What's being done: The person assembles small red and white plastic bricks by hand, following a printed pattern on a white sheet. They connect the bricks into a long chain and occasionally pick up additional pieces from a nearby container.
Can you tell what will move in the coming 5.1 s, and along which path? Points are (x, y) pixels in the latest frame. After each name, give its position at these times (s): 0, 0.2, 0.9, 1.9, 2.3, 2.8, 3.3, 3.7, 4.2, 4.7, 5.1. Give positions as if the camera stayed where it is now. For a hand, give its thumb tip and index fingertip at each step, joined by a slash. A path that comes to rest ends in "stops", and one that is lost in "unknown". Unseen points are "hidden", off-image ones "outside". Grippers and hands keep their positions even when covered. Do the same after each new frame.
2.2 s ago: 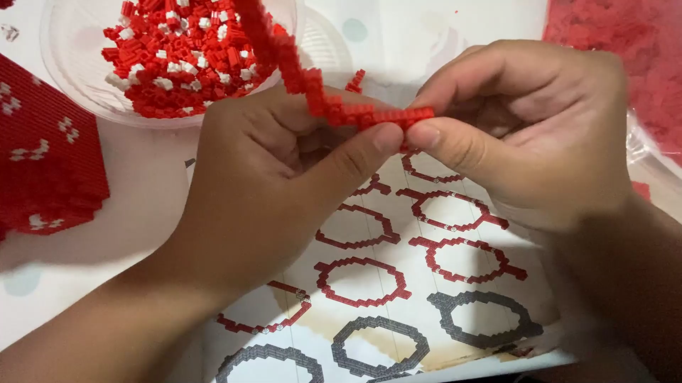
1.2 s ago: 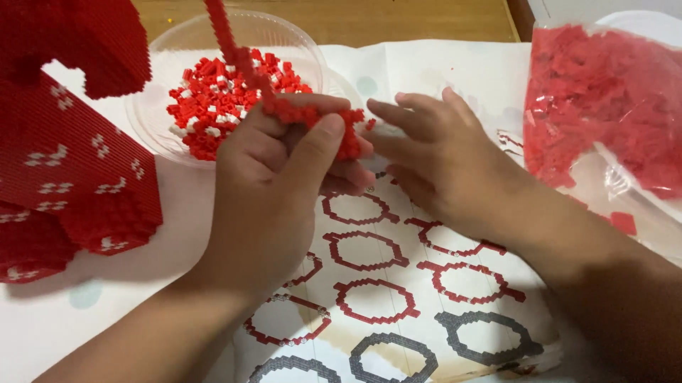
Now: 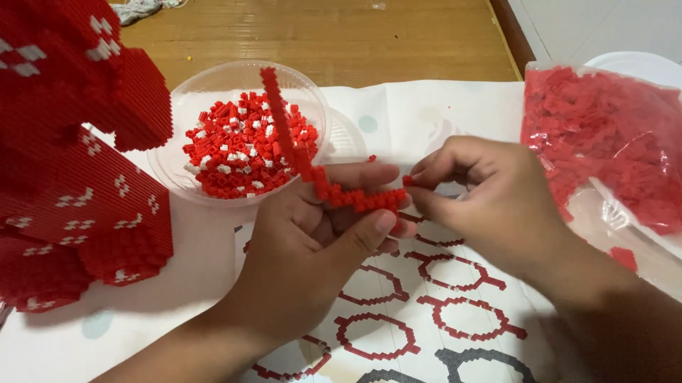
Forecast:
long stepped red brick chain: (328, 193) (326, 193) (339, 193) (339, 195) (343, 196) (337, 192) (338, 210) (337, 225) (335, 229) stops
small red brick: (408, 181) (427, 174) (433, 204) (426, 206) (424, 207) (424, 206) (430, 216) (437, 223) (436, 224) (433, 221) (432, 219)
left hand: (388, 219)/(391, 175) (388, 219)/(391, 176) (395, 229)/(379, 175) (394, 234)/(380, 185) (397, 233)/(381, 200) (395, 230)/(377, 200) (402, 239)/(388, 197) (412, 250)/(391, 208) (411, 253)/(391, 220) stops
right hand: (405, 193)/(416, 191) (423, 192)/(422, 162) (436, 219)/(426, 189) (427, 220)/(418, 190) (422, 223)/(418, 197) (432, 230)/(419, 185) (429, 234)/(432, 210) (435, 241)/(441, 206) (433, 240)/(439, 214) (432, 235)/(436, 213) (429, 235)/(436, 215)

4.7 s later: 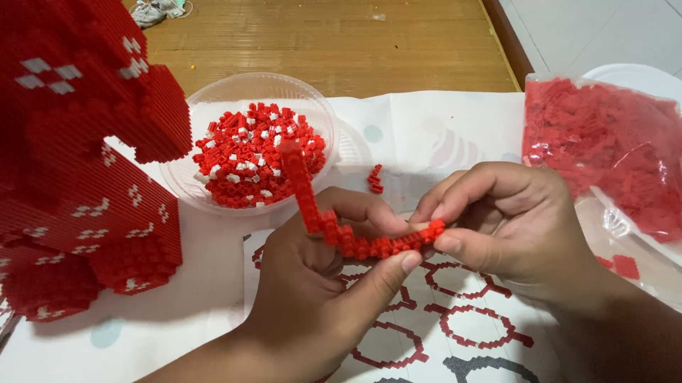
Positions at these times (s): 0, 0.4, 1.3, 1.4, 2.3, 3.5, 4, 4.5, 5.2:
long stepped red brick chain: (343, 237) (344, 238) (343, 219) (342, 220) (337, 225) (306, 191) (313, 197) (322, 200) (335, 214)
small red brick: (436, 228) (436, 226) (428, 231) (421, 230) (418, 242) (385, 187) (393, 198) (404, 213) (411, 224)
small red brick: hidden hidden hidden hidden hidden hidden hidden (406, 190) (435, 216)
left hand: (414, 256)/(394, 229) (414, 258)/(393, 231) (405, 257)/(390, 203) (403, 253)/(384, 201) (410, 257)/(379, 209) (354, 194)/(341, 171) (351, 195)/(349, 180) (363, 204)/(364, 190) (402, 245)/(374, 210)
right hand: (435, 242)/(439, 220) (432, 242)/(439, 223) (445, 257)/(430, 223) (429, 250)/(420, 214) (421, 258)/(415, 227) (401, 203)/(387, 174) (397, 210)/(383, 208) (413, 194)/(402, 188) (440, 220)/(427, 206)

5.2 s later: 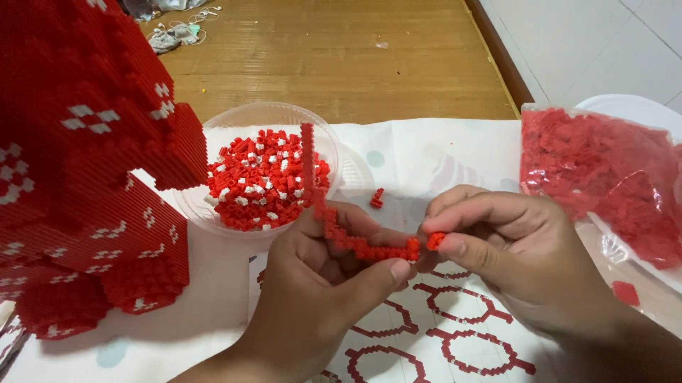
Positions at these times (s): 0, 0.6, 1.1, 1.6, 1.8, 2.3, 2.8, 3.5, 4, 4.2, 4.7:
left hand: (403, 268)/(377, 234) (409, 267)/(385, 207) (406, 264)/(383, 203) (399, 258)/(374, 204) (401, 263)/(377, 206) (406, 267)/(382, 212) (405, 269)/(384, 212) (406, 269)/(385, 215) (408, 275)/(382, 242) (410, 275)/(388, 229) (410, 274)/(390, 230)
right hand: (440, 245)/(428, 231) (436, 240)/(425, 221) (436, 243)/(425, 226) (438, 236)/(426, 219) (431, 236)/(421, 218) (428, 236)/(419, 219) (426, 239)/(420, 217) (426, 240)/(424, 221) (434, 241)/(429, 219) (436, 241)/(428, 221) (434, 243)/(425, 224)

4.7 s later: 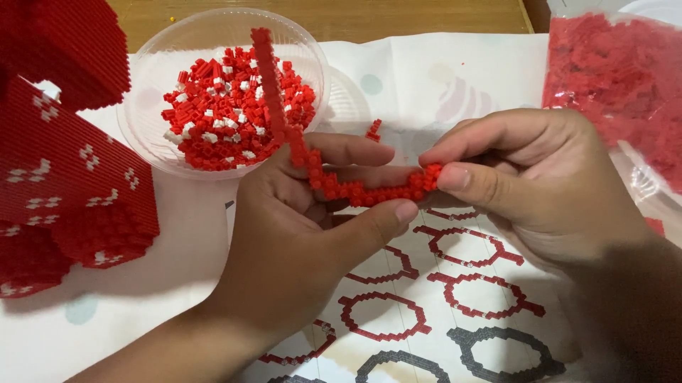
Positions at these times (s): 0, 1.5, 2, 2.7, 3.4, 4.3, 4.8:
small red brick: (433, 176) (423, 180) (419, 179) (419, 181) (426, 194) (421, 192) (420, 190)
left hand: (412, 211)/(387, 159) (407, 210)/(384, 169) (405, 209)/(382, 172) (407, 204)/(384, 182) (416, 225)/(388, 179) (412, 221)/(380, 172) (411, 220)/(377, 177)
right hand: (441, 176)/(431, 154) (424, 182)/(426, 164) (419, 184)/(421, 164) (420, 190)/(421, 173) (420, 198)/(433, 189) stops

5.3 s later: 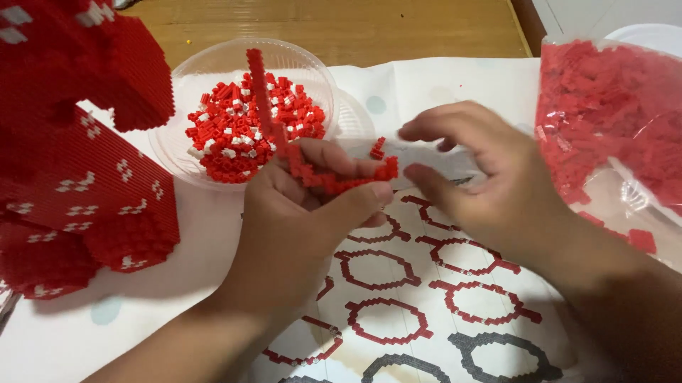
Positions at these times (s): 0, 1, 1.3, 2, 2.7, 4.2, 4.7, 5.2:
long stepped red brick chain: (307, 176) (316, 190) (308, 178) (325, 196) (333, 198) (334, 194) (337, 196) (339, 201)
small red brick: (391, 166) (414, 198) (409, 196) (421, 189) hidden hidden hidden hidden
small red brick: (376, 153) (392, 170) (399, 159) (461, 183) (445, 198) (444, 195) (441, 194) (431, 193)
left hand: (385, 188)/(353, 172) (308, 164)/(340, 207) (351, 188)/(339, 207) (398, 212)/(354, 219) (407, 221)/(362, 220) (402, 213)/(361, 213) (407, 215)/(365, 215) (405, 218)/(369, 222)
right hand: (404, 169)/(402, 136) (414, 190)/(393, 173) (413, 175)/(405, 157) (463, 196)/(452, 173) (448, 205)/(439, 189) (443, 198)/(434, 188) (438, 194)/(428, 187) (429, 197)/(420, 179)

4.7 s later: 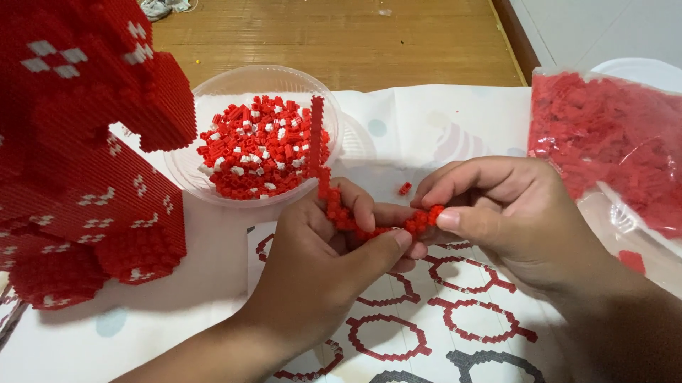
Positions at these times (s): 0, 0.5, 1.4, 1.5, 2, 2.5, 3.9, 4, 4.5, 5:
small red brick: (436, 215) (427, 214) (444, 220) (443, 218) (442, 215) (426, 218) (424, 217) stops
left hand: (404, 234)/(365, 233) (402, 237)/(368, 240) (409, 249)/(359, 249) (409, 248)/(357, 251) (410, 246)/(353, 248) (405, 236)/(359, 225) (391, 224)/(373, 225) (393, 226)/(376, 226) (392, 226)/(375, 226) (384, 225)/(371, 225)
right hand: (433, 215)/(424, 208) (425, 217)/(417, 200) (444, 230)/(447, 221) (444, 228)/(446, 219) (439, 224)/(447, 220) (433, 219)/(427, 203) (438, 336)/(450, 330) (436, 333)/(452, 331) (430, 333)/(446, 328) (440, 299)/(454, 303)

